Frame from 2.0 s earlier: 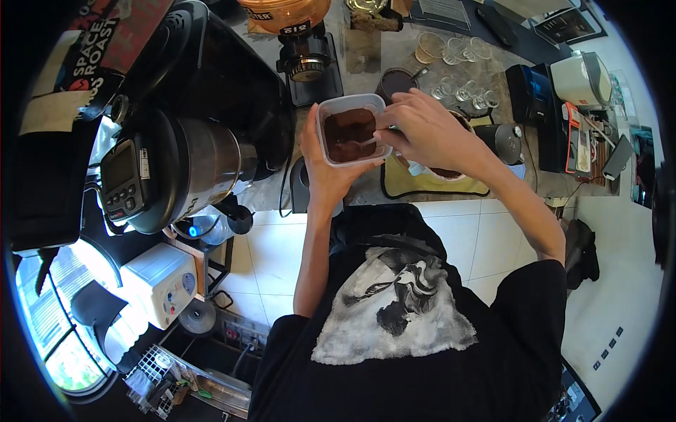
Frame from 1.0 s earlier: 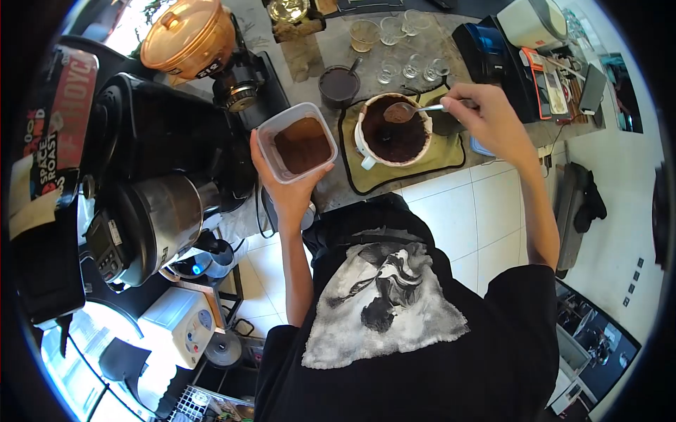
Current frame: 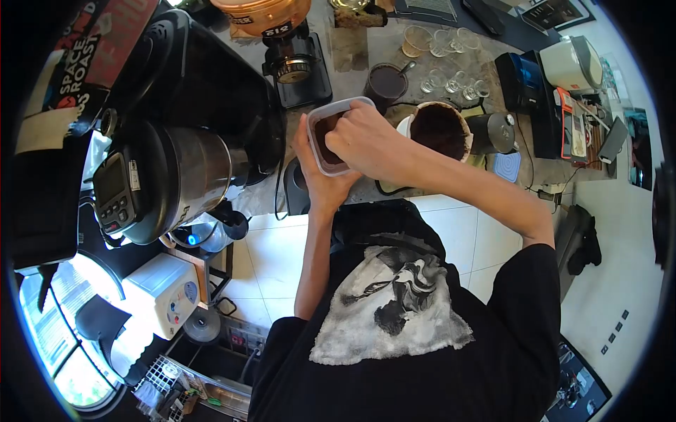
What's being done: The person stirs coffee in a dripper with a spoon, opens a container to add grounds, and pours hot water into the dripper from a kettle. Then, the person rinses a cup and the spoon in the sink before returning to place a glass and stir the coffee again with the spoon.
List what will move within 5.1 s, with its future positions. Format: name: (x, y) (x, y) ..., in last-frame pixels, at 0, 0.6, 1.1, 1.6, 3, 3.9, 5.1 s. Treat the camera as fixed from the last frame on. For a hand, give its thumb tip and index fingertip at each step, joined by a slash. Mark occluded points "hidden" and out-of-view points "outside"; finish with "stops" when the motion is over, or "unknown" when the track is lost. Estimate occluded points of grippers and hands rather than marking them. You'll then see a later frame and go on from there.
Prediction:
clear plastic container of coffee grounds: (330, 135) (346, 129) (337, 134) (351, 128) (343, 126) (301, 127) (310, 138)
metal scooping spoon: hidden (364, 137) (364, 137) (364, 138) (359, 120) (318, 123) hidden
blue square lid: (506, 167) (506, 167) (506, 167) (506, 167) hidden (530, 163) (306, 130)
left hand: (371, 162)/(303, 119) (373, 156)/(306, 110) (379, 163)/(312, 118) (379, 155)/(311, 109) (375, 154)/(310, 104) (330, 156)/(271, 115) (314, 168)/(285, 112)
right hand: (346, 150)/(351, 147) (384, 123)/(386, 121) (348, 149)/(354, 143) (387, 120)/(390, 119) (499, 109)/(495, 94) (520, 169)/(544, 154) (334, 158)/(296, 113)

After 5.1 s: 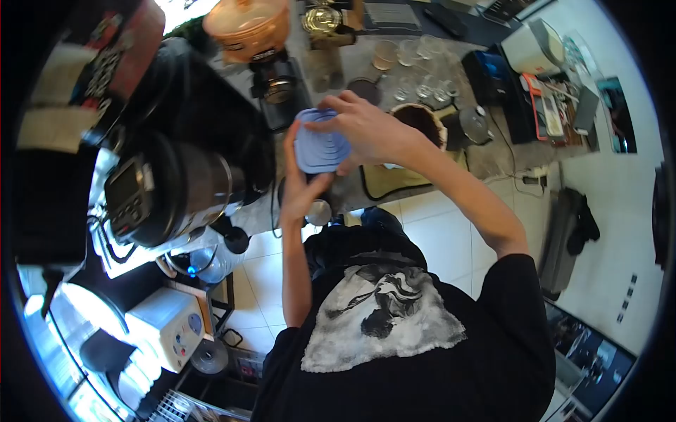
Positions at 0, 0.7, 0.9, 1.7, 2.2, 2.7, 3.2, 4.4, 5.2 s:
black gooseneck kettle: (468, 127) (468, 127) (468, 127) (510, 129) (510, 130) (508, 140) (508, 131) (526, 126) (524, 127)
left hand: (337, 174)/(301, 123) (310, 155)/(291, 135) (344, 207)/(333, 192) (390, 166)/(385, 157) (390, 162)/(389, 157) (387, 163)/(387, 164) (389, 162)/(387, 160) (388, 159)/(389, 164) (388, 155)/(391, 159)
right hand: (350, 166)/(311, 124) (383, 162)/(374, 108) (509, 104)/(505, 100) (535, 122)/(534, 140) (538, 113)/(544, 138) (538, 119)/(543, 145) (539, 115)/(545, 140) (558, 108)/(561, 132) (554, 106)/(560, 132)

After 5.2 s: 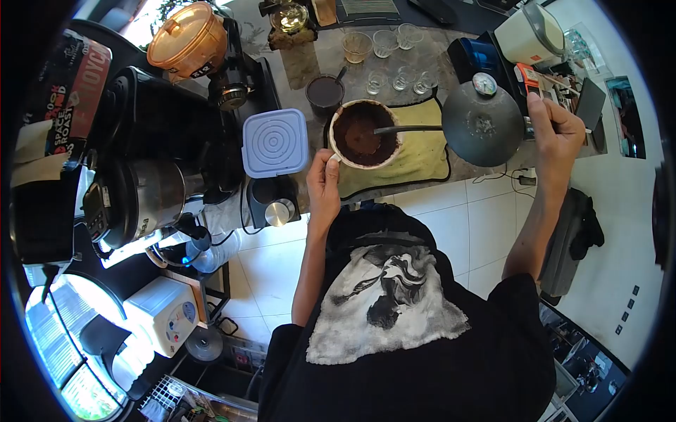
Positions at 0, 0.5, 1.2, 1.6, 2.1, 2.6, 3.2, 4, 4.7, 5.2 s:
black gooseneck kettle: (483, 122) (473, 118) (473, 117) (479, 106) (476, 114) (474, 121) (474, 122) (471, 108) (469, 111) (483, 112)
right hand: (531, 95)/(541, 128) (522, 87)/(533, 119) (520, 87)/(532, 119) (524, 82)/(535, 113) (520, 85)/(532, 117) (518, 87)/(530, 118) (518, 88)/(531, 119) (515, 81)/(527, 114) (515, 82)/(526, 112) (528, 83)/(534, 113)

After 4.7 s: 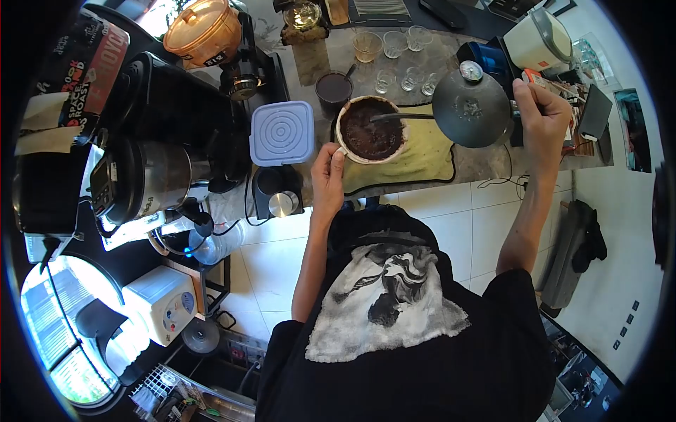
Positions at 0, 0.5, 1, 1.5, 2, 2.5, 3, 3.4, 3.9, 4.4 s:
black gooseneck kettle: (471, 108) (484, 109) (494, 117) (490, 122) (484, 120) (495, 114) (507, 117) (483, 135) (454, 137) (443, 135)
left hand: (340, 151)/(346, 158) (341, 152)/(347, 158) (341, 153)/(348, 159) (340, 154)/(347, 158) (343, 154)/(347, 157) (342, 156)/(345, 155) (342, 158)/(342, 151) (341, 161)/(336, 148) (348, 173)/(338, 160) (355, 173)/(350, 168)
right hand: (517, 81)/(528, 110) (530, 82)/(536, 112) (539, 91)/(549, 121) (534, 92)/(545, 125) (526, 90)/(539, 122) (538, 93)/(545, 125) (541, 102)/(542, 127) (517, 127)/(510, 126) (484, 142)/(477, 156) (492, 133)/(487, 135)

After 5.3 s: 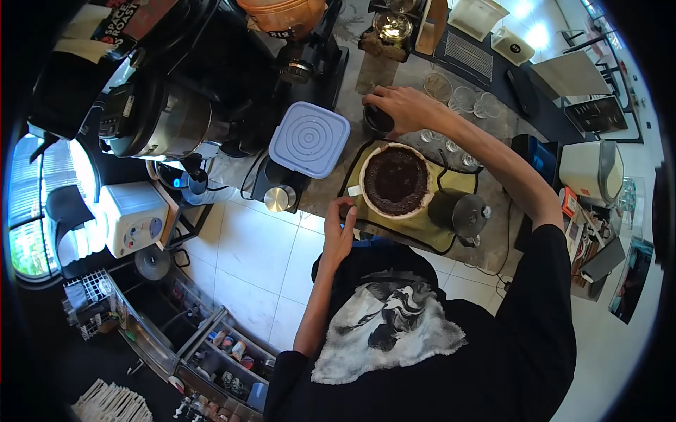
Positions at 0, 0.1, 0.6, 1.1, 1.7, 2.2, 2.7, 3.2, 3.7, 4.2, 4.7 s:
glass cup of dark coffee: (379, 116) (379, 117) (388, 111) (393, 94) (281, 266) (224, 360) (181, 396) (150, 384) (141, 366) (155, 348) (162, 331)
left hand: (354, 208)/(349, 203) (354, 208)/(349, 202) (349, 211)/(346, 204) (336, 237)/(325, 224) (313, 275)/(252, 258) (262, 344)/(220, 355) (195, 390)/(184, 396) (148, 378)/(146, 385) (135, 368)/(135, 370) (149, 346)/(150, 353) (156, 327)/(158, 337)
right hand: (393, 138)/(369, 101) (391, 137)/(369, 101) (405, 125)/(377, 88) (426, 116)/(369, 63) (319, 263)/(242, 272) (241, 355)/(208, 375) (176, 407)/(175, 419) (147, 389)/(145, 397) (130, 383)/(120, 378) (136, 359)/(135, 354) (127, 348)/(127, 346)

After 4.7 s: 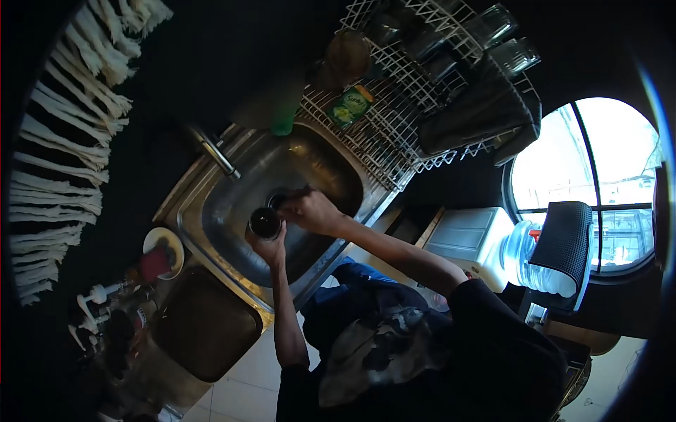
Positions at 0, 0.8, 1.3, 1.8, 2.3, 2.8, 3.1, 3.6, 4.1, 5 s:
glass cup of dark coffee: (265, 224) (249, 217) (244, 215) (247, 212) (247, 212) (247, 212) hidden hidden hidden hidden
metal stirring spoon: hidden (294, 207) (292, 202) (306, 203) (296, 239) (314, 179) (323, 154) (448, 328) (419, 411) outside
left hand: (283, 223)/(252, 219) (264, 216)/(236, 217) (259, 217)/(232, 220) (300, 249)/(291, 242) (290, 234)/(305, 236) (273, 164)/(259, 163) (324, 165)/(318, 173) (442, 329)/(430, 335) (416, 412)/(404, 411) outside
right hand: (285, 214)/(283, 210) (318, 206)/(319, 215) (313, 203)/(314, 211) (318, 205)/(322, 210) (313, 257)/(310, 256) (396, 273)/(392, 266) (410, 306)/(405, 301) (414, 363)/(413, 357) (371, 411)/(370, 407) outside

